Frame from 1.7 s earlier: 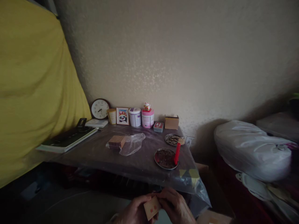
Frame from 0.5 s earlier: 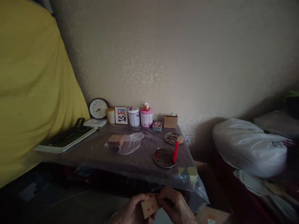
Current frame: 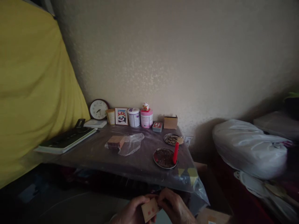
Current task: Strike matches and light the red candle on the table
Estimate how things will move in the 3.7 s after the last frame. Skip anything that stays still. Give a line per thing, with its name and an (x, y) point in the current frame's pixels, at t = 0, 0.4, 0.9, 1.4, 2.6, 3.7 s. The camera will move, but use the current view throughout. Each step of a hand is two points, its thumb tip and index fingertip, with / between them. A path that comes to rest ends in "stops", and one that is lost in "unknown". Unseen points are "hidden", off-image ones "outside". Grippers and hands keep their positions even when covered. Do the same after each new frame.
brown cardboard matchbox: (150, 210) (148, 207) (149, 202) (150, 192) (151, 189) (153, 190)
wooden matchstick: hidden (158, 199) (160, 192) (158, 193) (156, 192) (163, 183)
left hand: (150, 197)/(157, 198) (146, 195)/(155, 192) (146, 193)/(154, 186) (145, 187)/(149, 179) (146, 186)/(150, 182) (152, 193)/(155, 184)
right hand: (159, 201)/(160, 208) (163, 196)/(164, 202) (166, 191)/(162, 193) (160, 196)/(159, 197) (157, 194)/(159, 195) (162, 190)/(163, 184)

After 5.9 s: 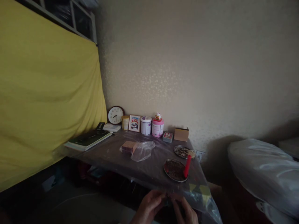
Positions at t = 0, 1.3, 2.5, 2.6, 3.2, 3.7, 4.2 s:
brown cardboard matchbox: (164, 198) (165, 198) (163, 190) (160, 190) (156, 186) (164, 177) (162, 177)
wooden matchstick: hidden hidden (196, 180) (198, 178) (203, 168) (198, 159) (195, 156)
left hand: (160, 197)/(164, 193) (158, 194)/(161, 191) (160, 187)/(161, 186) (157, 187)/(158, 186) (152, 183)/(155, 182) (158, 175)/(163, 172) (155, 175)/(159, 172)

